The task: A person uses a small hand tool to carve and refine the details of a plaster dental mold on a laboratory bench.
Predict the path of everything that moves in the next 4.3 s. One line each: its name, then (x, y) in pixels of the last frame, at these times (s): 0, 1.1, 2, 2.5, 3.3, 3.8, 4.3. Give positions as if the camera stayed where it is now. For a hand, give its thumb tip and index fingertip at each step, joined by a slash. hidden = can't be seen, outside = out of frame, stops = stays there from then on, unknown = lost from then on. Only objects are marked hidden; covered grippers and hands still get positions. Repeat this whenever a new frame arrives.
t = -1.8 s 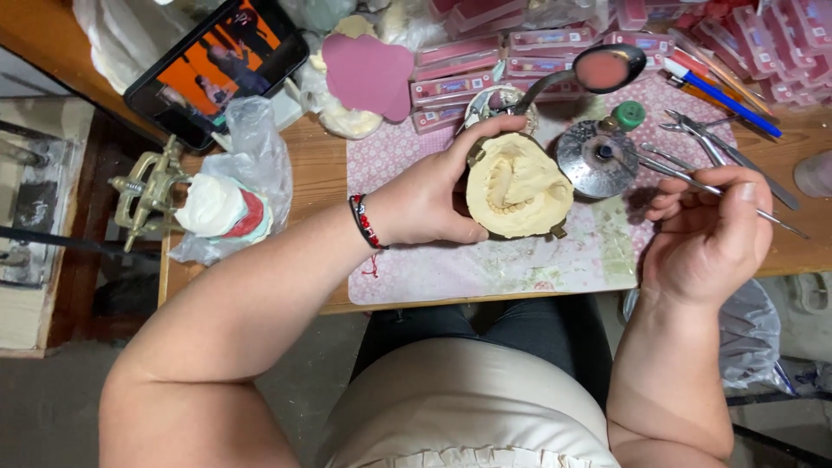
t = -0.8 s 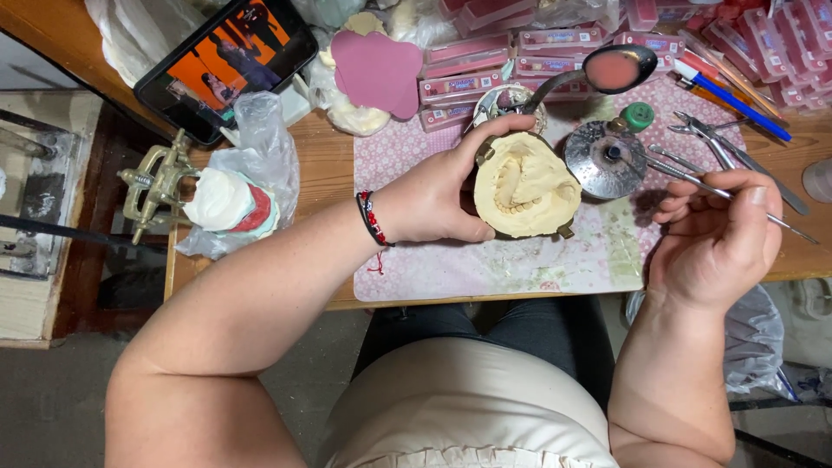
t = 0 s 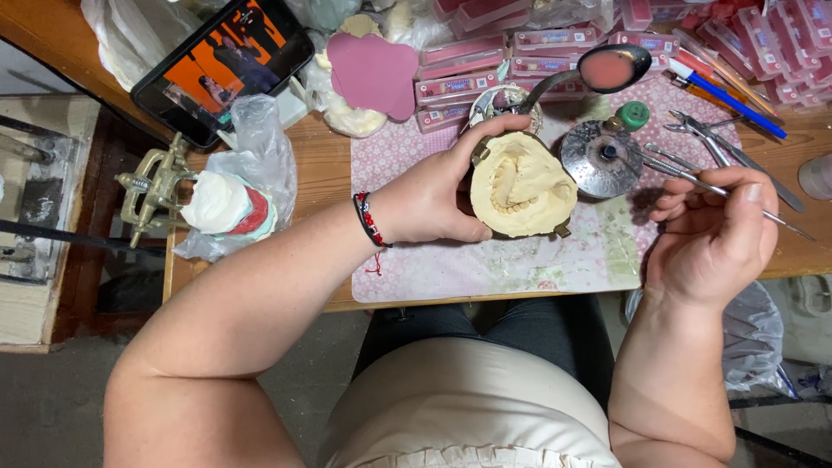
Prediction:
thin metal carving tool: (722, 192) (720, 193) (722, 192) (721, 192) (608, 257) stops
right hand: (749, 185)/(709, 181) (747, 187)/(709, 182) (747, 186)/(708, 181) (748, 186)/(710, 181) (623, 258)/(604, 248) (621, 255)/(606, 249) (620, 250)/(608, 246)

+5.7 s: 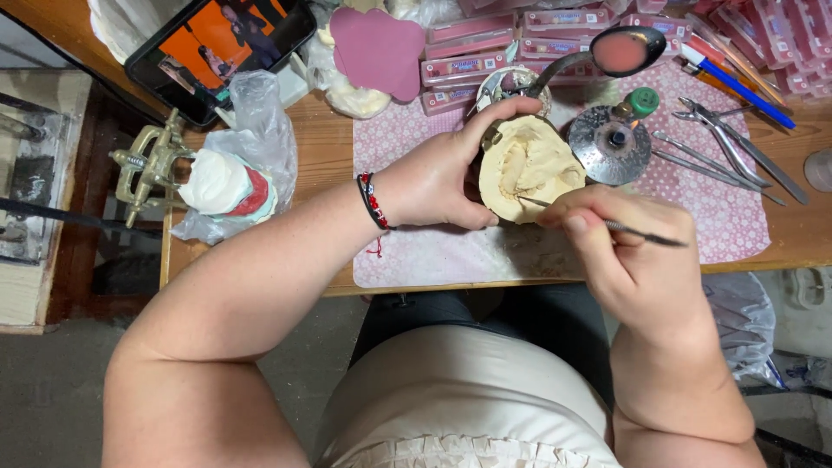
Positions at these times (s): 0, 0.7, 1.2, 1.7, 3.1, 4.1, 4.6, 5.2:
thin metal carving tool: (603, 222) (612, 193) (607, 249) (613, 239) (592, 268) (607, 270) (601, 267) (603, 255)
right hand: (574, 204)/(547, 221) (583, 181)/(563, 201) (598, 236)/(569, 225) (613, 229)/(591, 223) (587, 265)/(566, 250) (602, 264)/(577, 250) (598, 263)/(573, 247) (595, 247)/(579, 233)

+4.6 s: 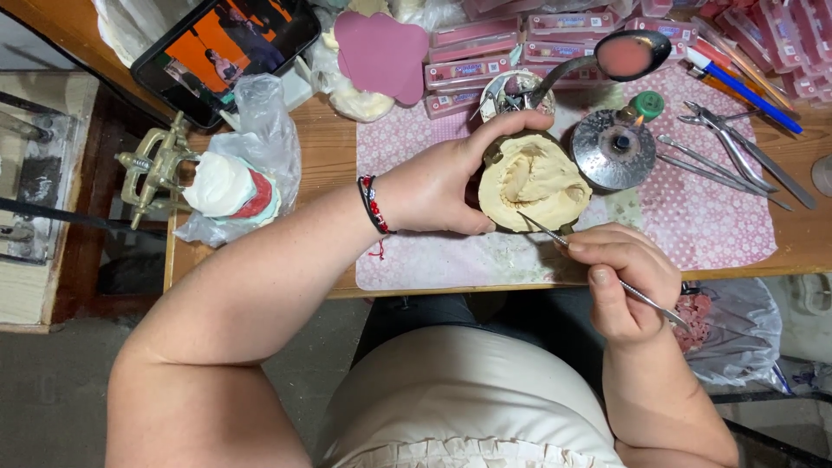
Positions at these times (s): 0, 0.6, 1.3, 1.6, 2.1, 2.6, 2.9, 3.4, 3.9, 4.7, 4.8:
thin metal carving tool: (605, 272) (606, 259) (607, 281) (601, 268) (620, 286) (617, 268) (705, 265) (747, 175) stops
right hand: (601, 268)/(576, 251) (598, 252)/(582, 238) (605, 280)/(580, 264) (594, 264)/(571, 247) (613, 281)/(586, 268) (611, 253)/(586, 253) (721, 251)/(685, 248) (768, 158)/(746, 165) (760, 157)/(735, 166) (777, 162)/(743, 163) (779, 164)/(745, 165)

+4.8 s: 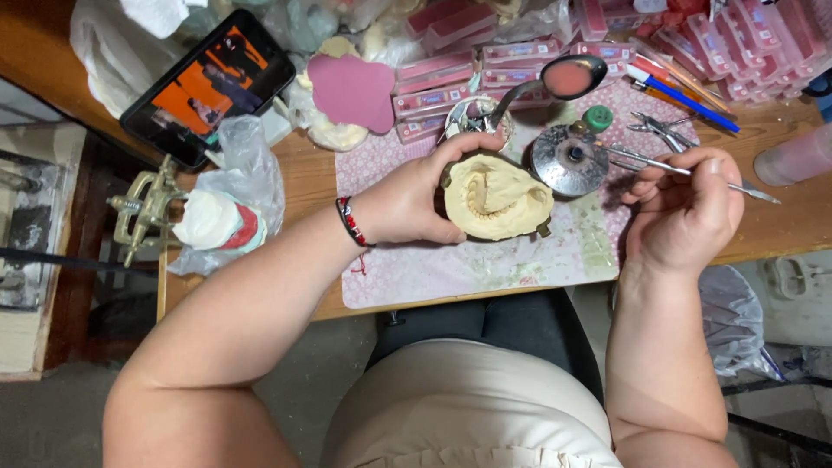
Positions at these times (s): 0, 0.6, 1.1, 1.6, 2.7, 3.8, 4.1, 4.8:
thin metal carving tool: (686, 173) (681, 173) (670, 181) (675, 177) (685, 175) stops

